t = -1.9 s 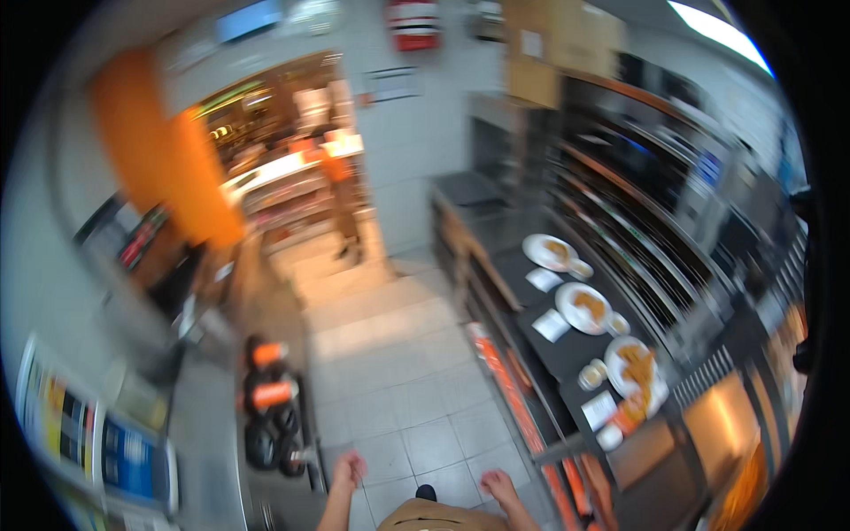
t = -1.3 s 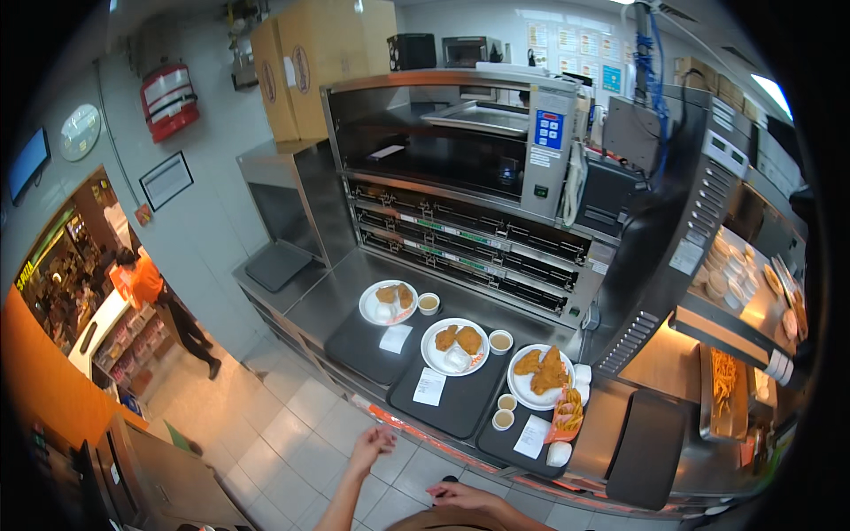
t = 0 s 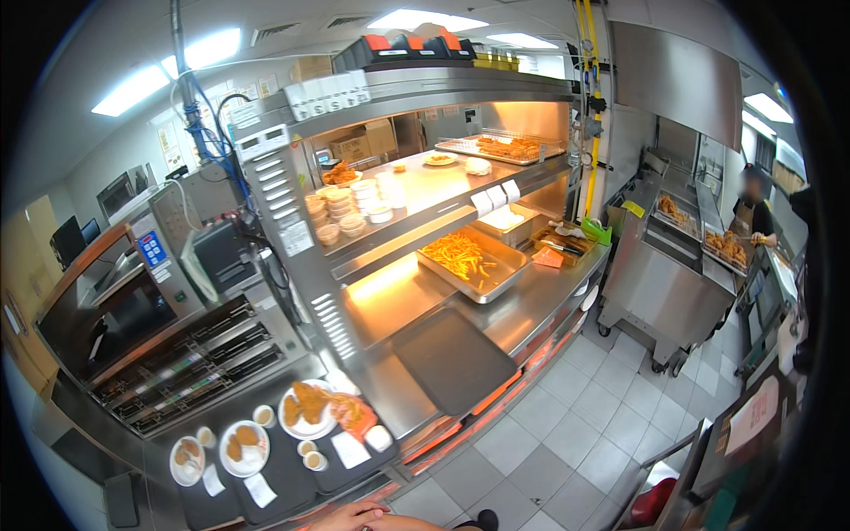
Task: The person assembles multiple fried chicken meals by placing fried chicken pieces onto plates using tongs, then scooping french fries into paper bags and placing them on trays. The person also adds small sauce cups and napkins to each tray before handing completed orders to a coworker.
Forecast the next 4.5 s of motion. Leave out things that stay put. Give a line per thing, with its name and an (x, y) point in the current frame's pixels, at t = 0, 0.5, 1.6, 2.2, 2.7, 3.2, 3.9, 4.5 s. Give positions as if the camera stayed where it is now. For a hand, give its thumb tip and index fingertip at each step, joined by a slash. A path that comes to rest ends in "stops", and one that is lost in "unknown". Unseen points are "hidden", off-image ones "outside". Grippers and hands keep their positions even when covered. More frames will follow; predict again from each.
left hand: (380, 511)/(387, 510) (446, 494)/(436, 481) (510, 289)/(510, 283) (492, 310)/(491, 315) (460, 284)/(457, 288) (478, 355)/(458, 356) (459, 209)/(457, 210) (418, 171)/(415, 174)
right hand: outside (447, 522)/(437, 519) (544, 366)/(542, 364) (535, 312)/(535, 318) (563, 343)/(564, 349) (554, 324)/(552, 327) (575, 335)/(573, 337) (574, 328)/(572, 334)

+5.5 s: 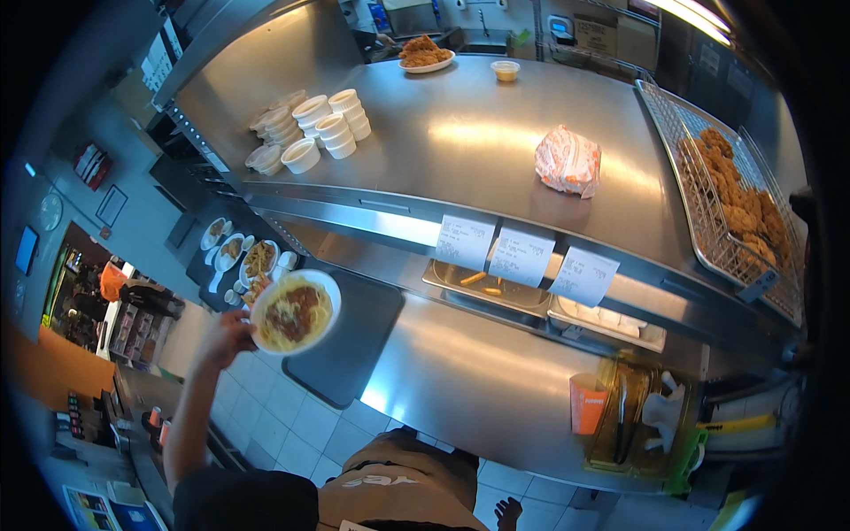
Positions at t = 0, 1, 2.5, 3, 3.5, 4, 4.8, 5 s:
plate of spaghetti: (295, 313) (341, 296) stops
paper order receipt: (464, 243) (457, 278) hidden hidden (312, 295) stops
left hand: (254, 324)/(259, 317) (340, 357)/(346, 343) (454, 507)/(471, 499) (458, 490)/(462, 483) (478, 490)/(482, 481) (495, 468)/(502, 461) (482, 405)/(490, 400) (473, 406)/(481, 400)
right hand: (512, 498)/(509, 496) (461, 293)/(470, 289) outside outside outside (541, 525)/(544, 521) (582, 287)/(588, 281) (579, 282)/(586, 276)

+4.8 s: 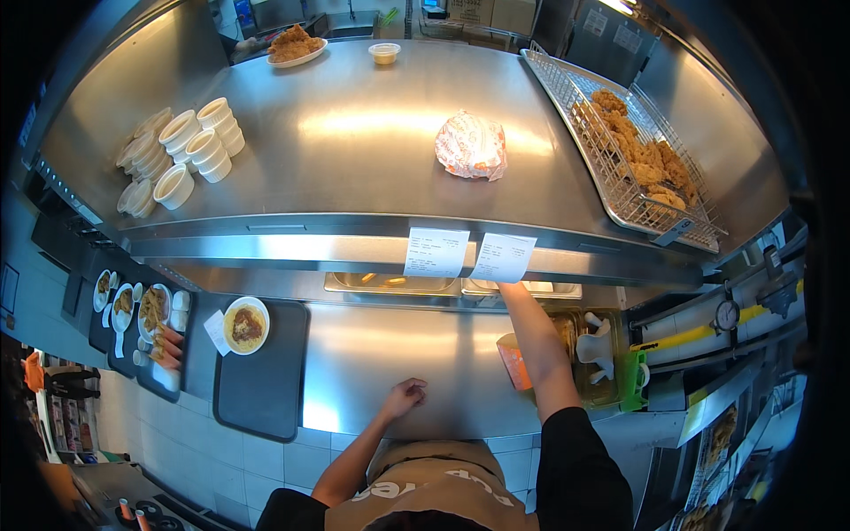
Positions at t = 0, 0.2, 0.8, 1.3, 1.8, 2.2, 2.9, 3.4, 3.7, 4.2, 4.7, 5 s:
white Popeyes plate: hidden hidden hidden hidden hidden (520, 419) outside outside outside outside (667, 520) (686, 503)
green-handled metal tongs: (559, 366) (559, 366) (559, 366) (559, 366) (559, 366) (558, 368) (660, 469) (705, 457) (721, 431) (733, 414) (737, 409) (740, 424)
left hand: (420, 391)/(425, 384) (411, 395)/(416, 387) (392, 421)/(394, 412) (417, 397)/(418, 389) (529, 391)/(537, 382) (558, 365)/(544, 367) (630, 495)/(636, 480) (706, 459)/(716, 439) (719, 436)/(718, 425) (734, 419)/(739, 402) (739, 409)/(737, 402) (741, 428)/(736, 422)
right hand: (484, 255)/(489, 248) (481, 251)/(486, 244) (475, 454)/(470, 455) (515, 412)/(515, 406) (526, 413)/(528, 411) (511, 434)/(520, 432) outside outside outside outside outside (678, 525)/(675, 520)

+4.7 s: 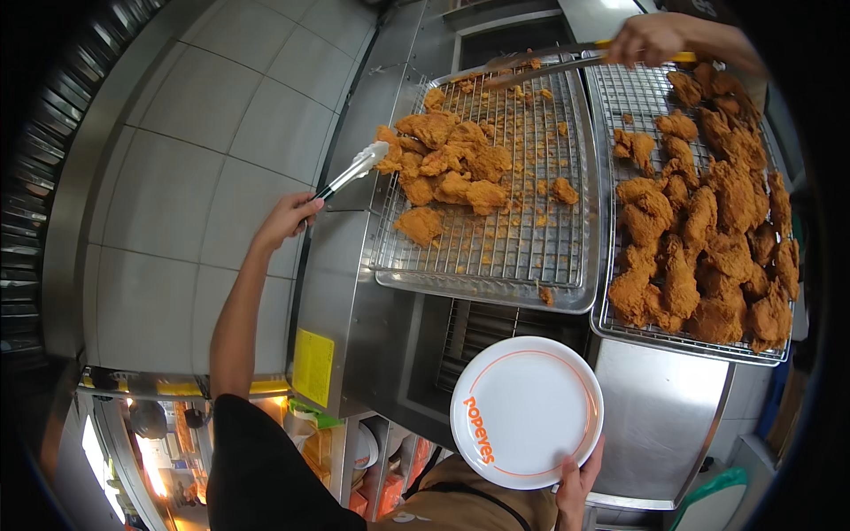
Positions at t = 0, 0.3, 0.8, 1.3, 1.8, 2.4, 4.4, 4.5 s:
white Popeyes plate: (527, 412) (503, 363) (496, 321) (509, 319) (502, 336) (522, 340) (534, 346) (534, 346)
green-handled metal tongs: (345, 177) (320, 219) (405, 323) (353, 159) (350, 168) (370, 151) (403, 100) (399, 99)
fried chicken piece: (389, 150) (370, 163) (480, 295) (474, 289) (472, 320) (491, 321) stops
left hand: (323, 201)/(321, 206) (298, 251)/(310, 250) (359, 361)/(349, 314) (339, 176)/(327, 174) (335, 192)/(331, 188) (351, 172)/(342, 163) (404, 98)/(387, 99) (400, 99)/(382, 101)
right hand: (570, 454)/(584, 424) (549, 408)/(564, 373) (542, 367)/(557, 332) (561, 370)/(573, 339) (557, 380)/(575, 346) (570, 388)/(588, 355) (577, 401)/(586, 368) (577, 401)/(586, 368)

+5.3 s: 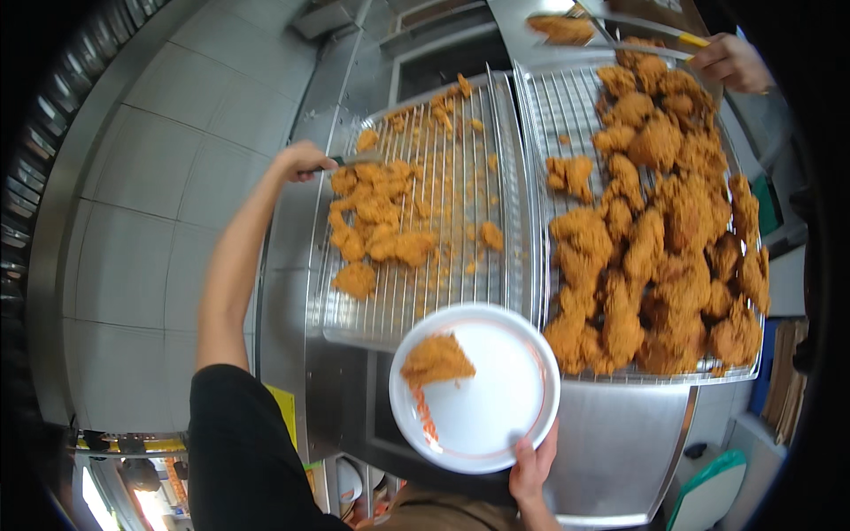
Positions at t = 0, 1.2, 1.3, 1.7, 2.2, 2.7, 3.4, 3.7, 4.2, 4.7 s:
white Popeyes plate: (474, 388) (407, 519) (393, 528) outside outside outside outside stops
green-handled metal tongs: (343, 162) outside outside outside outside outside outside outside (293, 519) hidden
fried chicken piece: (437, 360) (400, 508) (390, 517) outside outside outside outside stops
fried chicken piece: hidden (391, 495) (376, 506) outside outside outside stops
left hand: (334, 165)/(315, 172) outside outside outside outside outside outside outside outside outside
right hand: (522, 440)/(533, 405) outside/(481, 507) outside/(459, 517) outside (265, 524)/(252, 518) (254, 453)/(250, 444) outside outside (317, 498)/(299, 489) outside

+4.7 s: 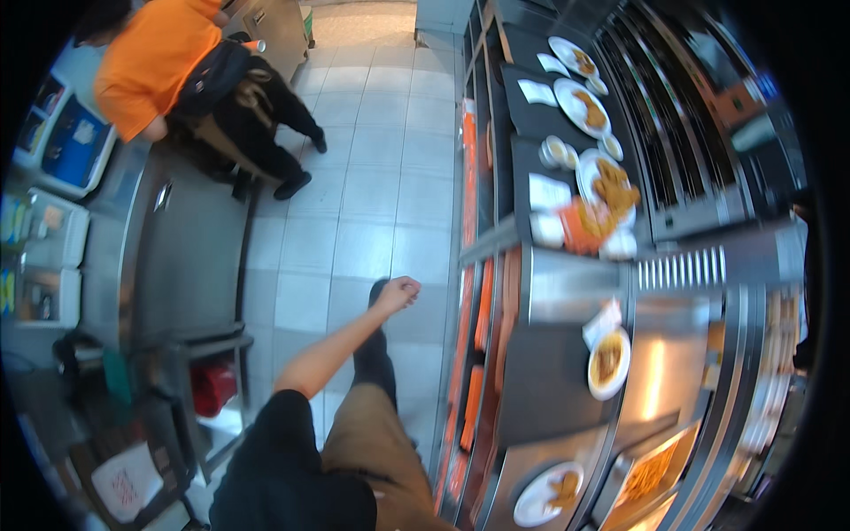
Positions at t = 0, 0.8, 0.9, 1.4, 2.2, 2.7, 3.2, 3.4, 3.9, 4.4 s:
paper order receipt: outside outside outside outside outside outside outside outside (511, 524) outside
white Popeyes plate: (549, 494) (549, 494) (549, 494) (549, 494) (566, 502) (561, 489) (568, 493) stops
fried chicken piece: (559, 496) (559, 496) (559, 496) (559, 496) (588, 488) (581, 477) (588, 481) stops
fried chicken piece: (570, 483) (570, 483) (570, 483) (570, 483) (580, 502) (571, 491) (583, 503) stops
white wrapped rice portions: (539, 502) (539, 502) (539, 502) (539, 502) (554, 504) (551, 488) (558, 494) stops
black serving tray: hidden hidden (525, 199) (441, 171) (468, 462) (538, 491) stops
small white gravy cup: hidden hidden hidden hidden hidden hidden hidden hidden (764, 416) outside
left hand: (419, 286)/(419, 288) (525, 174)/(509, 158) (526, 199)/(515, 186) (400, 155)/(401, 159) (398, 397)/(405, 388) (463, 491)/(459, 491) (738, 498)/(737, 491) unknown
right hand: (483, 468)/(508, 460) (456, 448)/(462, 451) (441, 459)/(446, 462) (436, 526)/(446, 530) (541, 517)/(550, 513) (532, 498)/(538, 498) outside outside (473, 514)/(489, 509) (474, 515)/(490, 511)

